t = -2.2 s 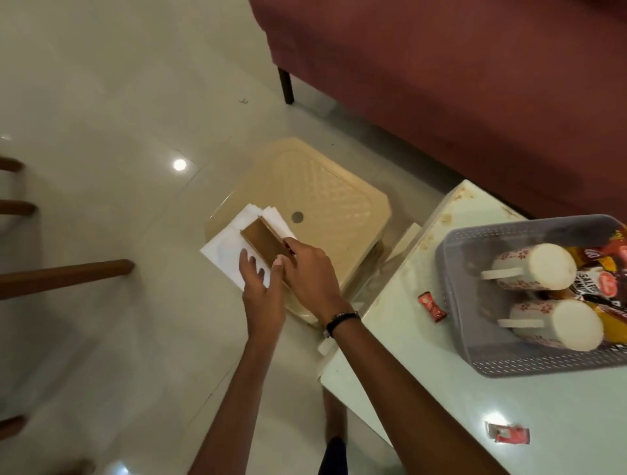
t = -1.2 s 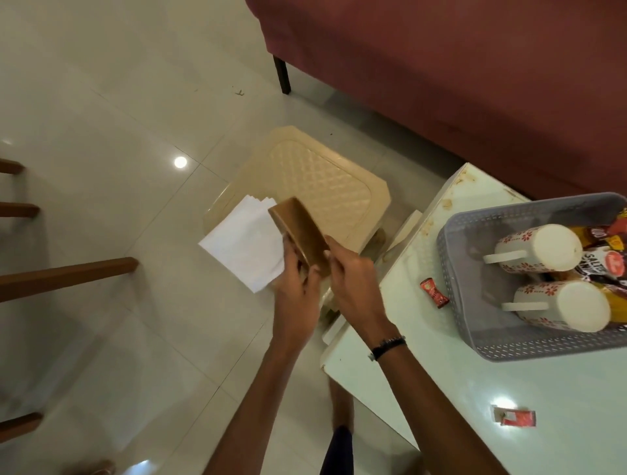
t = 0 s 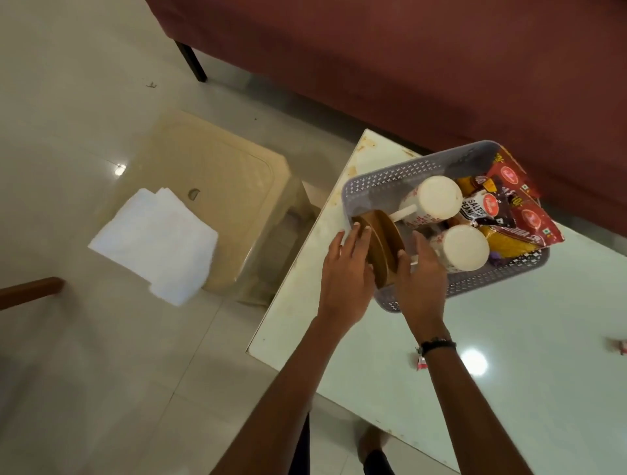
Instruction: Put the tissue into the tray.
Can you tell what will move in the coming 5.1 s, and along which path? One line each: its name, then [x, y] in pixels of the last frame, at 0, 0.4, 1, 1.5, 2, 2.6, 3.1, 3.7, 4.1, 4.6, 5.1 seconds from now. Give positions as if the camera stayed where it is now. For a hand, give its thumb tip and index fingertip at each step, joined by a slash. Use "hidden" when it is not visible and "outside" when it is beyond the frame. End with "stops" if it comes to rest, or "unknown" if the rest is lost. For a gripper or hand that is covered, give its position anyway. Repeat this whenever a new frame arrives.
stack of white tissues: [157, 243] [157, 243] [183, 249] [184, 250] [170, 237] [156, 235] [164, 235] [163, 239] [165, 237] [186, 237] [338, 253]
left hand: [372, 254]/[365, 225] [210, 261]/[200, 236] [140, 259]/[136, 223] [119, 235]/[136, 222] [136, 226]/[145, 221] [157, 254]/[135, 239] [121, 250]/[119, 253] [115, 245]/[86, 254] [136, 246]/[119, 260] [162, 254]/[162, 237] [333, 267]/[327, 240]
right hand: [404, 251]/[413, 234] [227, 242]/[226, 222] [203, 250]/[212, 228] [195, 244]/[214, 214] [153, 208]/[152, 197] [141, 203]/[148, 194] [159, 228]/[182, 202] [136, 203]/[136, 192] [158, 211]/[183, 198] [184, 225]/[188, 216] [350, 254]/[353, 236]

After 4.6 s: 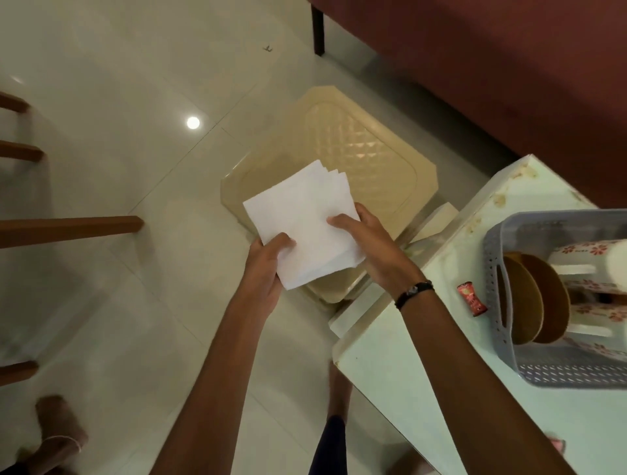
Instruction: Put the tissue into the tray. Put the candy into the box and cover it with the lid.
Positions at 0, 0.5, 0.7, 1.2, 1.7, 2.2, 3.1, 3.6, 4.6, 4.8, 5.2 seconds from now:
brown wooden tissue holder: [536, 299] [536, 299] [536, 299] [535, 296] [534, 293] [534, 290] [518, 302] [525, 301] outside outside outside
stack of white tissues: [305, 224] [518, 307] [621, 366] [589, 299] [581, 300] [569, 300] [550, 311] [552, 309] outside outside outside
grey perforated plastic tray: [583, 299] [583, 299] [583, 299] [583, 299] [583, 299] [583, 299] [586, 289] [592, 293] outside outside outside
left hand: [296, 242]/[293, 221] [506, 320]/[499, 283] [593, 368]/[548, 333] [581, 318]/[585, 299] [595, 320]/[559, 291] [572, 314]/[554, 296] [510, 284]/[513, 290] [516, 266]/[531, 297] outside outside outside
right hand: [330, 218]/[329, 207] [537, 313]/[534, 288] [613, 374]/outside [569, 325]/[586, 294] [588, 315]/[591, 303] [582, 316]/[582, 308] outside outside outside outside outside

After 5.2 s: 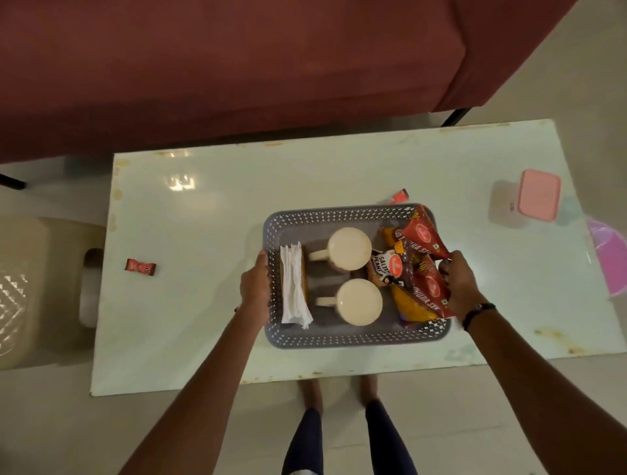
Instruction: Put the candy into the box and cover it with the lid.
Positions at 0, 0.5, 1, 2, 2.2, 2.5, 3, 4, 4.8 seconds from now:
brown wooden tissue holder: [299, 285] [294, 272] [286, 255] [281, 253] stops
stack of white tissues: [293, 285] [290, 272] [282, 254] stops
grey perforated plastic tray: [356, 276] [349, 258] [340, 244] [335, 243] stops
pink box lid: [539, 195] [539, 195] [539, 195] [539, 195] [538, 189] [520, 227] [519, 255] [527, 232] [522, 235]
small clear plastic box: [526, 200] [526, 200] [526, 200] [526, 200] [529, 196] [511, 234] [502, 261] [463, 250] [464, 249]
left hand: [266, 250]/[277, 268] [260, 243]/[267, 262] [254, 222]/[258, 243] [465, 213]/[462, 199] [515, 213]/[504, 203] [509, 234]/[489, 237] [538, 230]/[496, 242] [471, 250]/[445, 243] [491, 308]/[477, 295]
right hand: [447, 258]/[450, 272] [437, 228]/[434, 242] [433, 221]/[422, 233] [525, 207]/[568, 192] [510, 201]/[554, 171] [506, 244]/[531, 206] [536, 266]/[523, 223] [554, 240]/[542, 228] [532, 253]/[530, 238]

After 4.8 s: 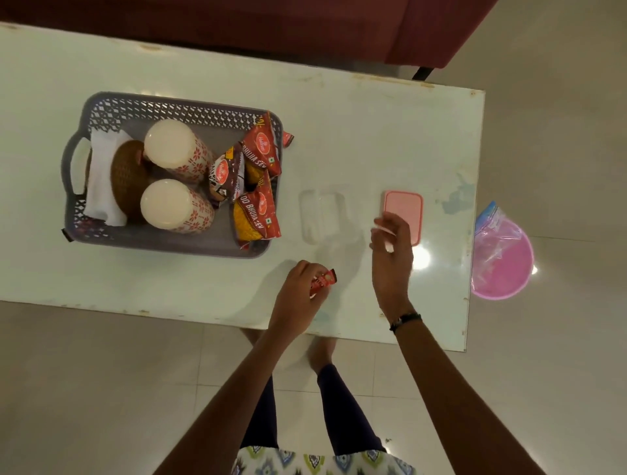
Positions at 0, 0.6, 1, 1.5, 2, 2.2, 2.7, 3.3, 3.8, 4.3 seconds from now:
red wrapped candy: outside outside outside outside outside outside outside outside [29, 200] [93, 178]
red wrapped candy: [67, 235] [67, 235] [67, 235] [67, 235] [67, 235] [67, 235] [70, 225] outside outside [58, 182]
red wrapped candy: [287, 139] [295, 125] [301, 147] [357, 200] [342, 208] [336, 211] stops
red wrapped candy: [323, 281] [294, 236] [304, 218] [331, 197] stops
left hand: [329, 282]/[323, 266] [296, 233]/[286, 221] [305, 209]/[297, 202] [319, 205]/[306, 195] [210, 211]/[201, 203] [111, 222]/[104, 216] [63, 227]/[60, 212] outside outside [55, 183]/[58, 181]
right hand: [377, 231]/[383, 214] [292, 130]/[292, 126] [305, 149]/[310, 152] [358, 206]/[359, 210] [275, 190]/[278, 195] [146, 183]/[148, 185] outside outside [28, 198]/[20, 196] [71, 174]/[68, 166]

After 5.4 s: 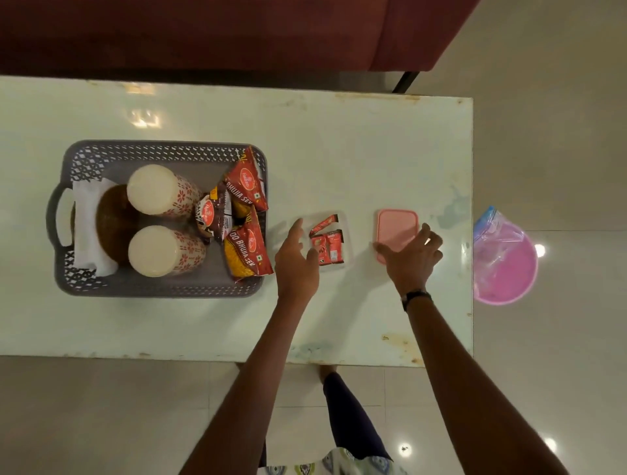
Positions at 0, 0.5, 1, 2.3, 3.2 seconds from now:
pink box lid: [397, 235] [344, 233] [327, 236] [329, 242] [291, 223]
small clear plastic box: [324, 242] [322, 240] [321, 244] [329, 248] [293, 229]
left hand: [311, 245]/[300, 218] [307, 234]/[301, 218] [308, 239]/[305, 227] [308, 218]/[306, 221] [321, 278]/[302, 248]
right hand: [373, 246]/[422, 228] [317, 242]/[338, 210] [314, 248]/[327, 222] [343, 214]/[342, 210] [307, 221]/[313, 208]

